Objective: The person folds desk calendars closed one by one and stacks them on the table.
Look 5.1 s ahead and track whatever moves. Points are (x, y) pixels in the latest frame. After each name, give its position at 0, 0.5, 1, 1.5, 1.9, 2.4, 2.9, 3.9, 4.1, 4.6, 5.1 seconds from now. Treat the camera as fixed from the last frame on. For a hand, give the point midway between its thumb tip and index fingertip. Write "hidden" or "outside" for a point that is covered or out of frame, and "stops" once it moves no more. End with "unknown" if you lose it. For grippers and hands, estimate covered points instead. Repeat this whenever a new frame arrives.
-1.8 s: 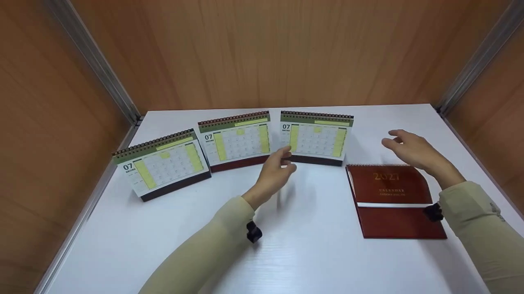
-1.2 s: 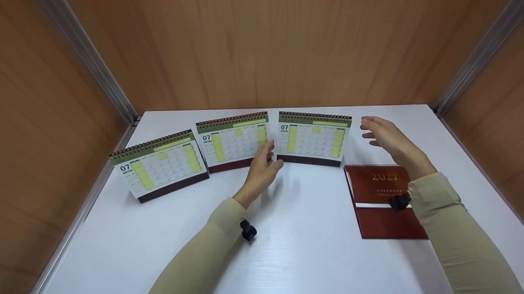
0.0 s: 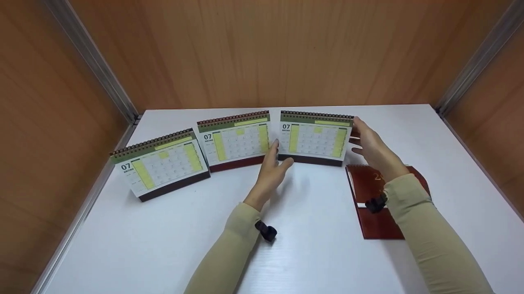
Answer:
right hand: (346, 123) (346, 124) (344, 121) (343, 116) (344, 109) (348, 101) (352, 97) (355, 103) (355, 105) (355, 114) (353, 120)

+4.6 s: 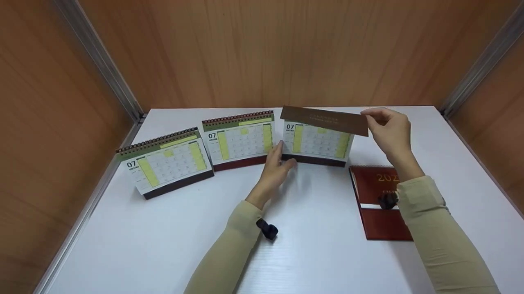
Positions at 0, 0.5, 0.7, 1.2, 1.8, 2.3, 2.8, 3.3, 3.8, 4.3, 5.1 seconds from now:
brown 2027 desk calendar: (320, 139) (320, 138) (320, 138) (320, 138) (319, 139) (319, 139) (320, 139) (320, 142) (320, 145) (318, 148) (310, 156)
left hand: (284, 150) (278, 144) (277, 142) (277, 142) (279, 144) (282, 144) (284, 146) (283, 147) (279, 142) (276, 138) (267, 143)
right hand: (360, 115) (357, 122) (357, 124) (354, 129) (354, 131) (352, 126) (350, 127) (350, 129) (349, 132) (347, 132) (340, 140)

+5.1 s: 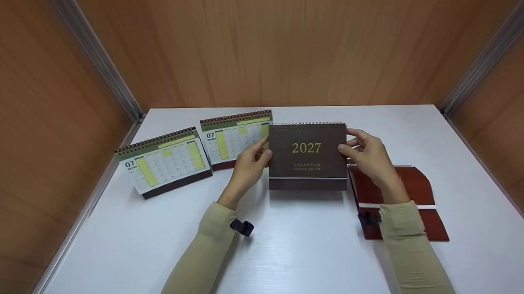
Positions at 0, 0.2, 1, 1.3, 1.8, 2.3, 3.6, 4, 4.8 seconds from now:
brown 2027 desk calendar: (308, 156) (304, 159) (299, 174) (299, 177) (299, 180) (299, 181) (300, 188) (299, 190) (300, 193)
left hand: (265, 142) (262, 145) (260, 158) (262, 160) (262, 161) (262, 163) (264, 167) (265, 169) (265, 172)
right hand: (338, 140) (334, 142) (326, 155) (326, 156) (323, 158) (325, 160) (324, 166) stops

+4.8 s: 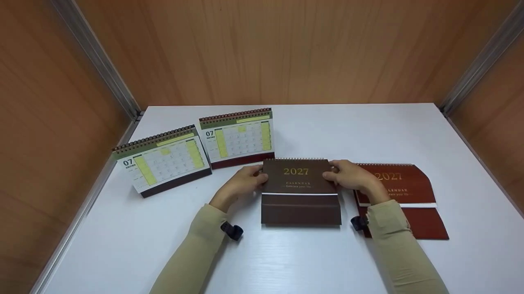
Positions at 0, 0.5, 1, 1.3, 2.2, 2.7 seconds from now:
left hand: (265, 170) (265, 172) (264, 171) (262, 169) (263, 155) unknown
right hand: (322, 168) (322, 169) (322, 169) (322, 167) (326, 158) unknown

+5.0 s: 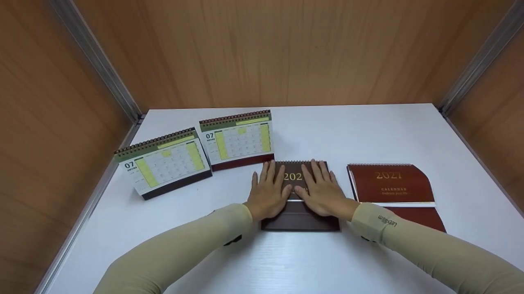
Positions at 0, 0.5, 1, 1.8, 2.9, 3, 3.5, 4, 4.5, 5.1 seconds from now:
right hand: (296, 176) (295, 177) (295, 178) (294, 177) (296, 181) (296, 182) (301, 183) (319, 167) (335, 168) (333, 174)

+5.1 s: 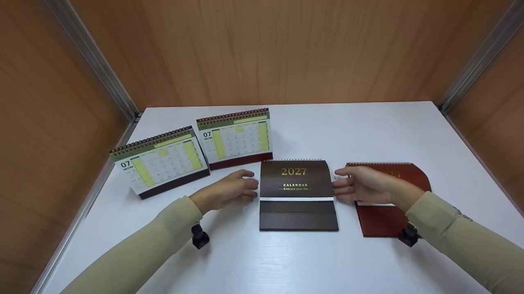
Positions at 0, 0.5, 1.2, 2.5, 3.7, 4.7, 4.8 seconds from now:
brown 2027 desk calendar: (297, 194) (296, 195) (296, 195) (294, 193) (316, 178) (378, 180) (381, 181)
left hand: (252, 180) (255, 183) (257, 184) (255, 185) (274, 173) (333, 175) (338, 176)
right hand: (332, 173) (330, 176) (322, 178) (321, 178) (344, 164) (405, 167) (409, 168)

